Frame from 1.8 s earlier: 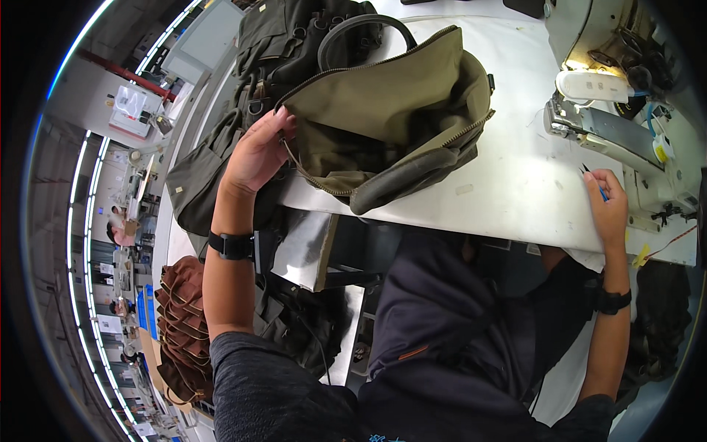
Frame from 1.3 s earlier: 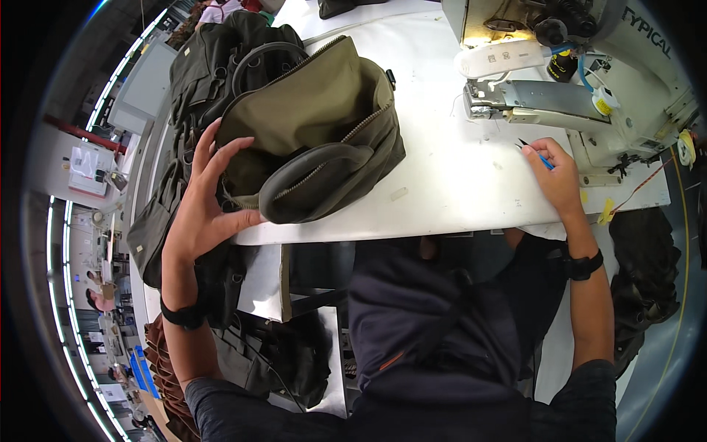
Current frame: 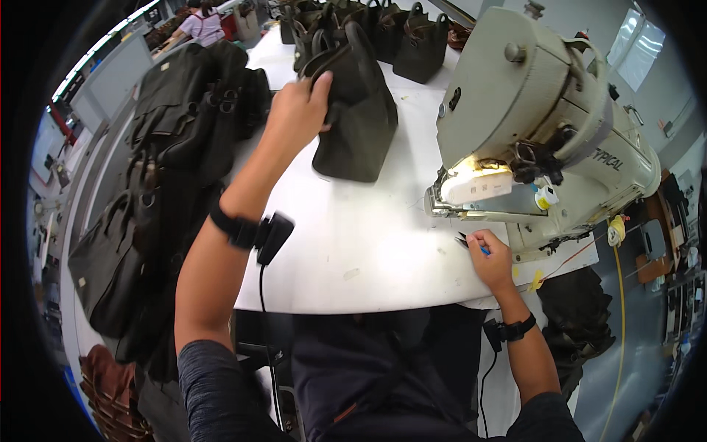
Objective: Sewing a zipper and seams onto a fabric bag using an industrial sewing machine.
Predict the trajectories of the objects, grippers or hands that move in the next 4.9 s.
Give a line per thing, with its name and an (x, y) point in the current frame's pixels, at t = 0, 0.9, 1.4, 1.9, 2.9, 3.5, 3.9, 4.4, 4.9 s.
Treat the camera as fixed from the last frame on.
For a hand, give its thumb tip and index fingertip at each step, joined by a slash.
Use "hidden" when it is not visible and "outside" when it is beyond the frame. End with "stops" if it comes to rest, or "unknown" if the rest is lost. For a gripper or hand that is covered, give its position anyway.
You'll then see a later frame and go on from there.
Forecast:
olive canvas bag with open zipper: (353, 110) (372, 64) (404, 43) (409, 36) stops
olive canvas bag with loose zipper end: (171, 94) (171, 94) (171, 94) (171, 94) (172, 97) (178, 87) (216, 88) (203, 68) (299, 184)
blue thread snips: (478, 246) hidden hidden (495, 258) (476, 248) (481, 250) (478, 249) (477, 250) (493, 232)
left hand: (329, 76)/(321, 101) (391, 98)/(387, 110) (436, 47)/(430, 40) (446, 141)/(433, 113) (182, 120)/(176, 103) (143, 123)/(136, 116) (191, 134)/(186, 120) (205, 172)/(209, 170) (270, 238)/(275, 236)
right hand: (470, 238)/(473, 239) (486, 277)/(489, 283) (491, 284)/(494, 290) (488, 256)/(492, 262) (466, 235)/(471, 238) (457, 238)/(460, 241) (455, 233)/(456, 238) (453, 231)/(453, 237) (471, 227)/(477, 214)

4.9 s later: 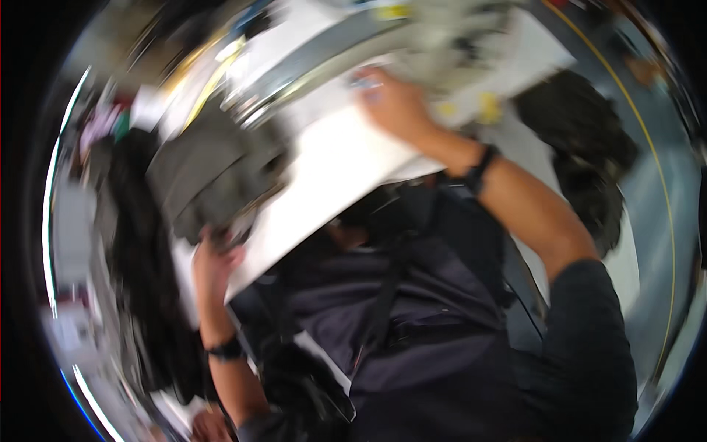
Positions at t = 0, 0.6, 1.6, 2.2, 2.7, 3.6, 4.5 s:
olive canvas bag with loose zipper end: (215, 171) (232, 154) (214, 186) (256, 238) (245, 227) (247, 226) (243, 238)
left hand: (205, 235)/(217, 228) (216, 229)/(230, 225) (258, 243)/(226, 217) (154, 192)/(155, 177) (179, 169)/(187, 160) (199, 175)/(206, 153) (213, 164)/(215, 146)
right hand: (362, 93)/(360, 76) (343, 128)/(330, 110) (256, 201)/(273, 213) (199, 176)/(188, 159) (217, 167)/(182, 142) (243, 142)/(257, 130) (248, 160)/(250, 150)

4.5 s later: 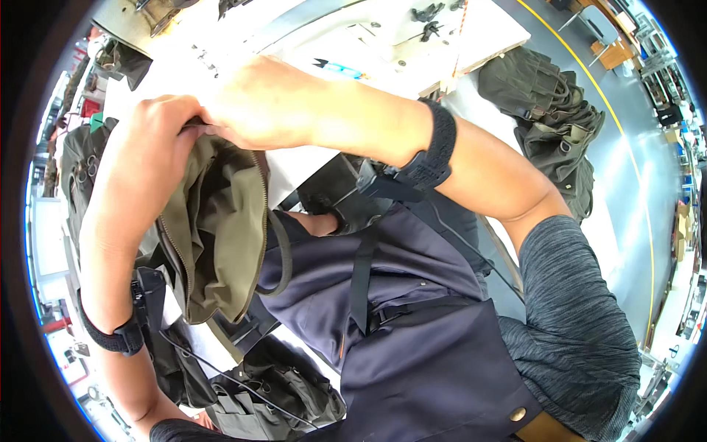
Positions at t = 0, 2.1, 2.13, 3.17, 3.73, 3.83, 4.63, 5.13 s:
olive canvas bag with loose zipper end: (215, 221) (189, 213) (190, 214) (160, 131) (164, 99) (164, 97) (161, 121) (160, 117)
left hand: (188, 130)/(192, 112) (212, 216)/(238, 183) (203, 220)/(228, 184) (155, 114)/(176, 93) (158, 71)/(172, 43) (152, 75)/(164, 46) (159, 96)/(174, 73) (171, 105)/(190, 83)
right hand: (223, 125)/(225, 118) (252, 160)/(239, 149) (254, 164)/(240, 152) (254, 46)/(247, 35) (229, 39)/(231, 43) (233, 46)/(235, 47) (228, 49)/(234, 46) (229, 55)/(236, 53)

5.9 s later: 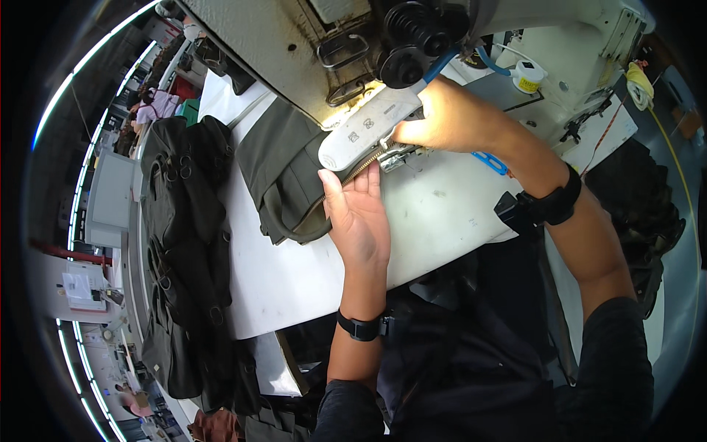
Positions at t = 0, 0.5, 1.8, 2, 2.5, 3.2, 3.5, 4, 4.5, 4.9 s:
olive canvas bag with loose zipper end: (293, 171) (293, 178) (300, 158) (301, 159) (300, 162) (297, 160) (296, 163) (296, 169) (290, 156) (286, 162)
left hand: (316, 176)/(332, 143) (319, 180)/(337, 145) (346, 121)/(367, 98) (344, 120)/(365, 99) (351, 145)/(365, 151) (371, 160)/(369, 152) (371, 163)/(372, 160) (408, 192)/(383, 189) (379, 179)/(364, 174) (400, 176)/(375, 173)
right hand: (388, 131)/(389, 124) (397, 136)/(403, 134) (372, 90)/(383, 87) (376, 90)/(389, 92) (378, 98)/(393, 93) (390, 105)/(404, 94) (388, 105)/(405, 96) stops

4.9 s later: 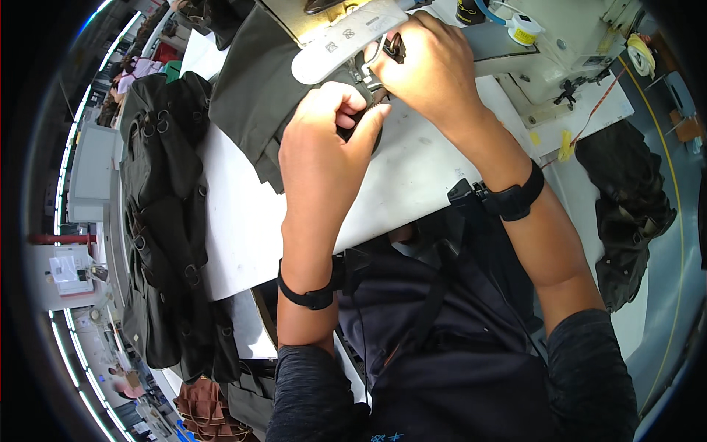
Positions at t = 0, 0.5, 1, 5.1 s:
olive canvas bag with loose zipper end: (263, 99) (264, 95) (263, 100) (283, 104)
left hand: (383, 114)/(357, 110) (340, 96)/(334, 101) (343, 101)/(338, 102) (328, 121)/(353, 96)

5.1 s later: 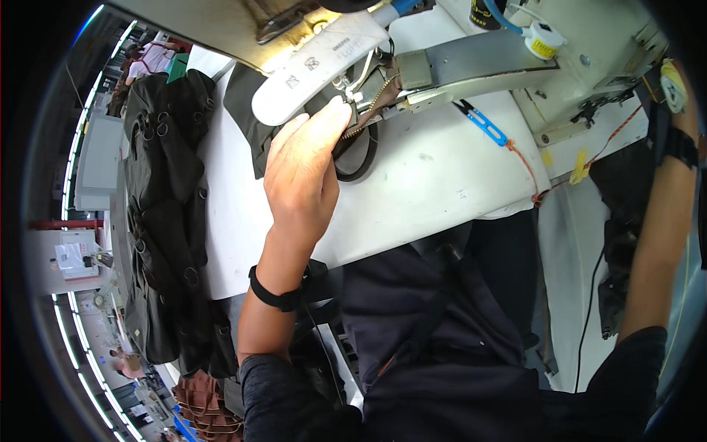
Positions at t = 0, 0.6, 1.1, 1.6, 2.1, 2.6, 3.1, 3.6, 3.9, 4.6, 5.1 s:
olive canvas bag with loose zipper end: (271, 122) (266, 120) (265, 110) (264, 111) (259, 110) (258, 110) (255, 113) (253, 114) (255, 106) (262, 105) (259, 100)
left hand: (320, 138)/(345, 113) (330, 138)/(347, 111) (334, 137)/(349, 111) (331, 149)/(353, 123) (336, 138)/(349, 121) (341, 124)/(345, 113) (336, 127)/(344, 115) (337, 118)/(343, 110) (334, 118)/(333, 101) (349, 132)/(334, 95) (332, 126)/(343, 102)

